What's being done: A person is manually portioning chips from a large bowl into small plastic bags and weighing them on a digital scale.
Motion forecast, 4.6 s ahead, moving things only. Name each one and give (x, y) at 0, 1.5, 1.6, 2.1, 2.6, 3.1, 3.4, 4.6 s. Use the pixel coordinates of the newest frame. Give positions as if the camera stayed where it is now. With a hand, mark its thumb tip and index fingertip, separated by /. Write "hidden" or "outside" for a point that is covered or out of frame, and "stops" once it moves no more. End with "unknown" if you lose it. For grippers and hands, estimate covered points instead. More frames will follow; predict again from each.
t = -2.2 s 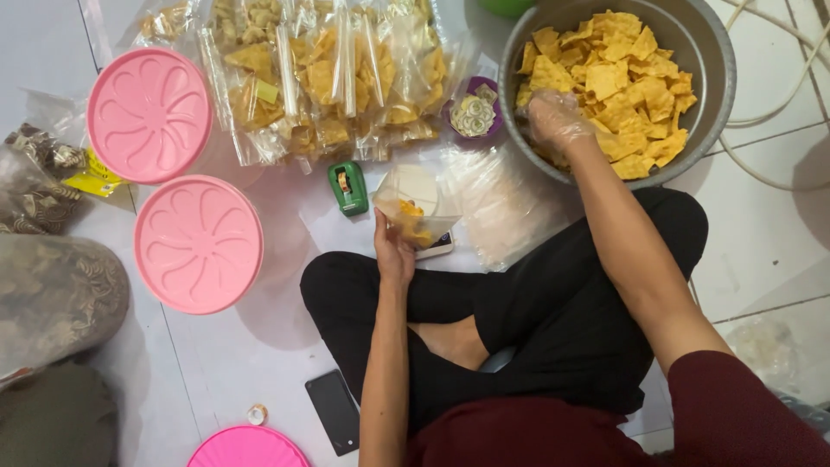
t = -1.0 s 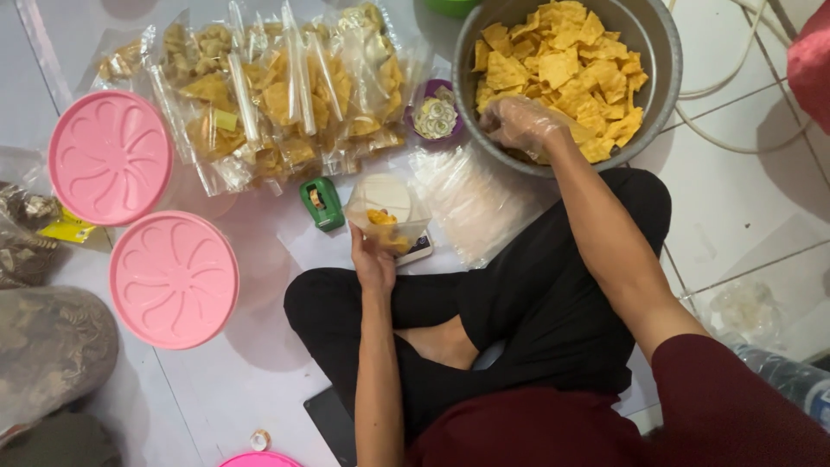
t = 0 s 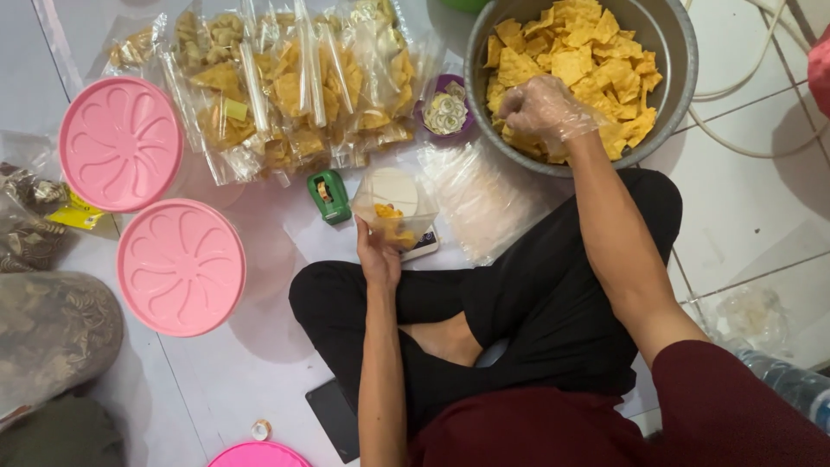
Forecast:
small clear plastic bag of chips: (393, 217) (368, 203) (368, 203) (368, 203) (368, 203) (404, 198) (415, 223) (397, 246)
left hand: (357, 220)/(380, 205) (323, 224)/(305, 210) (324, 226)/(301, 214) (325, 242)/(314, 219) (326, 243)/(316, 220) (360, 223)/(353, 214) (385, 220)/(416, 211) (390, 236)/(392, 216)
right hand: (520, 121)/(504, 114) (442, 166)/(445, 161) (447, 146)/(455, 146) (451, 129)/(457, 137) (448, 150)/(450, 143) (397, 190)/(400, 180) (387, 231)/(390, 223) (449, 292)/(422, 276)

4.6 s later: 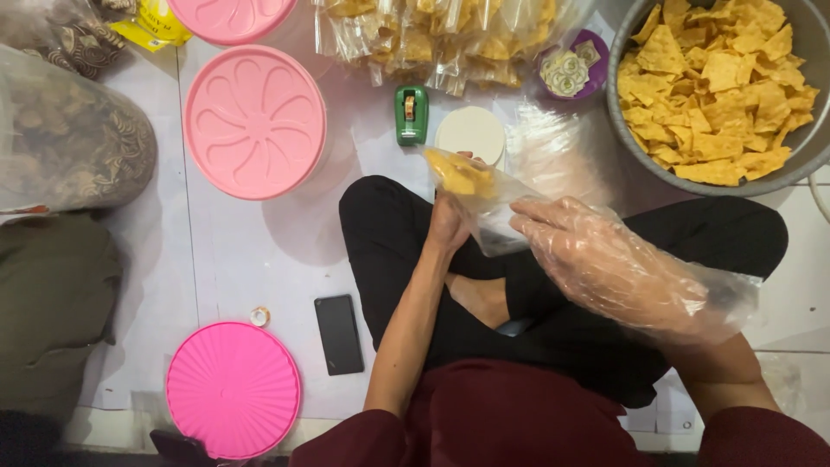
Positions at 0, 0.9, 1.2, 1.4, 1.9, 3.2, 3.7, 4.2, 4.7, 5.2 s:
small clear plastic bag of chips: (472, 187) (474, 199) (478, 201) (482, 203) (487, 206) (493, 199) (490, 188) (488, 188) (489, 188) (484, 183)
left hand: (461, 175)/(467, 156) (434, 191)/(459, 135) (442, 196)/(474, 137) (445, 196)/(478, 139) (464, 189)/(488, 147) (459, 184)/(486, 147) (449, 181)/(477, 146) (447, 179)/(475, 148) (446, 178)/(474, 148) (439, 175)/(469, 150)
right hand: (540, 248)/(518, 222) (512, 233)/(493, 191) (492, 244)/(487, 185) (493, 242)/(487, 180) (495, 232)/(485, 188) (487, 226)/(485, 190) (499, 212)/(488, 189) (510, 212)/(501, 180) (513, 217)/(512, 174) (530, 219)/(513, 186)

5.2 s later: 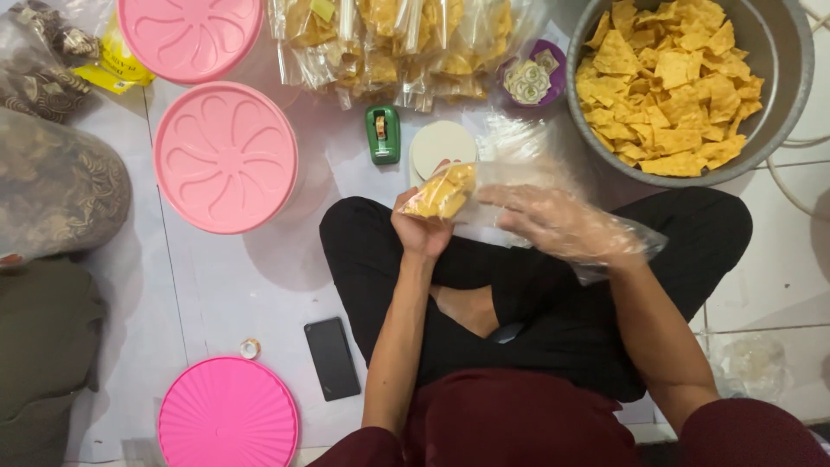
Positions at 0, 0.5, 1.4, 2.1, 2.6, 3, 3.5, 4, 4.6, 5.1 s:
small clear plastic bag of chips: (456, 193) (452, 194) (468, 201) (445, 175) (438, 160) (438, 153) (438, 153) (438, 153) (438, 152) (437, 146)
left hand: (412, 188)/(440, 161) (400, 185)/(435, 152) (448, 197)/(449, 152) (410, 182)/(440, 159) (392, 172)/(440, 171) (370, 159)/(393, 154) (350, 159)/(365, 140) stops
right hand: (503, 227)/(484, 195) (592, 223)/(501, 219) (477, 185)/(471, 178) (576, 166)/(575, 113) (491, 139)/(495, 133) (503, 152)/(510, 135) (516, 145)/(525, 123) (513, 146)/(524, 129) (477, 122)/(484, 120) (490, 118)/(503, 113)

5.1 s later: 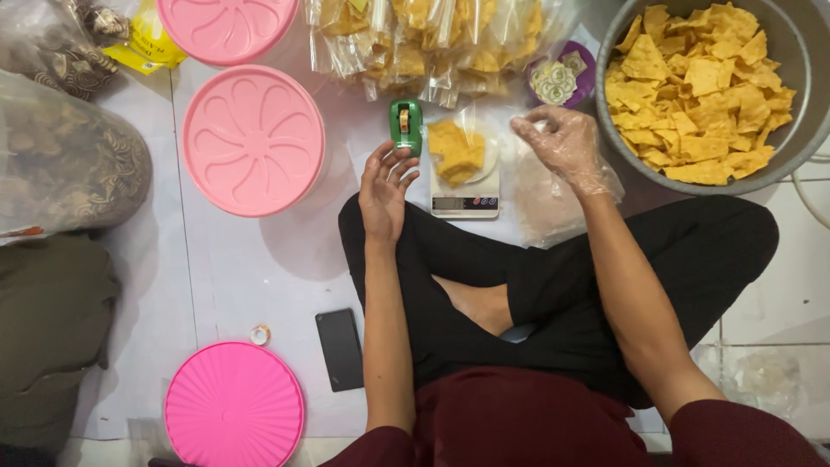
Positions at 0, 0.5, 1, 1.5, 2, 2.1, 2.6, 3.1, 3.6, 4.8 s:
small clear plastic bag of chips: (458, 150) (458, 150) (458, 150) (461, 144) (431, 155) (432, 156) (435, 155) stops
left hand: (375, 160)/(391, 140) (374, 160)/(391, 140) (377, 159)/(393, 140) (407, 160)/(437, 158) (397, 157)/(426, 143) (398, 156)/(426, 142) (401, 157)/(428, 143) stops
right hand: (513, 125)/(526, 120) (529, 118)/(540, 116) (517, 125)/(525, 120) (445, 151)/(460, 149) (568, 75)/(557, 65) (564, 83)/(559, 85) (564, 75)/(565, 82) (574, 78)/(561, 55) (577, 84)/(582, 73) (564, 94)/(566, 90)

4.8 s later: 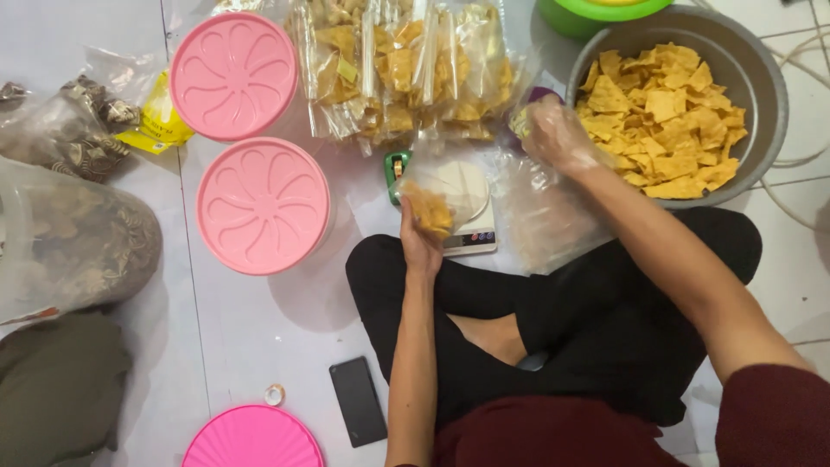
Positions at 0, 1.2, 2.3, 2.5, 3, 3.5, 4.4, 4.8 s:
small clear plastic bag of chips: (432, 198) (447, 198) (507, 236) (501, 237) (500, 245) (500, 233) stops
left hand: (401, 198)/(422, 188) (410, 195)/(435, 184) (481, 225)/(474, 223) (479, 223)/(477, 217) (486, 206)/(493, 209) (469, 206)/(476, 196) (478, 208)/(479, 207) (468, 207)/(474, 205)
right hand: (538, 132)/(539, 128) (532, 149)/(528, 134) (545, 195)/(538, 194) (538, 197)/(527, 191) (522, 205)/(513, 191) (523, 210)/(513, 196) (520, 212)/(518, 196) (531, 213)/(519, 201)

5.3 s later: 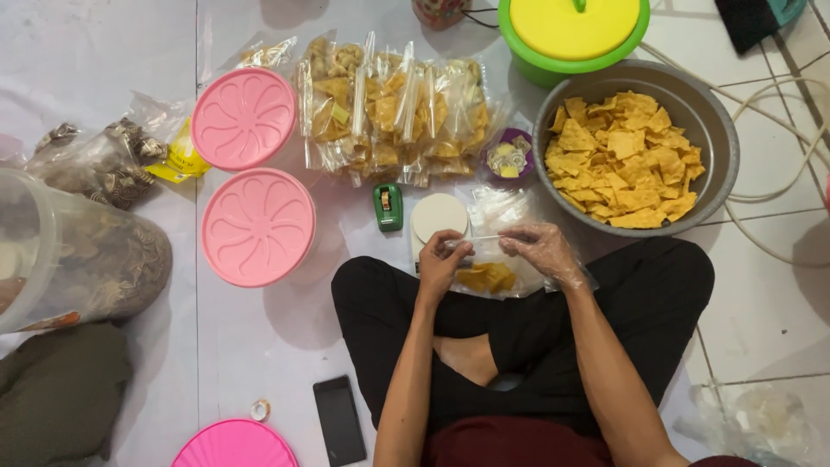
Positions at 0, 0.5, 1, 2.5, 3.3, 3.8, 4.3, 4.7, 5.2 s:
left hand: (471, 246)/(461, 236) (471, 244)/(466, 240) (471, 251)/(477, 245) (485, 260)/(477, 252) (481, 257)/(470, 246) (484, 259)/(473, 248) (483, 259)/(474, 251) (491, 265)/(476, 243) (485, 262)/(476, 250)
right hand: (502, 249)/(502, 237) (507, 250)/(502, 238) (507, 254)/(503, 245) (489, 258)/(489, 252) (489, 261)/(481, 257) (489, 256)/(487, 252) (490, 263)/(485, 259) (492, 259)/(489, 251) (490, 267)/(487, 261)

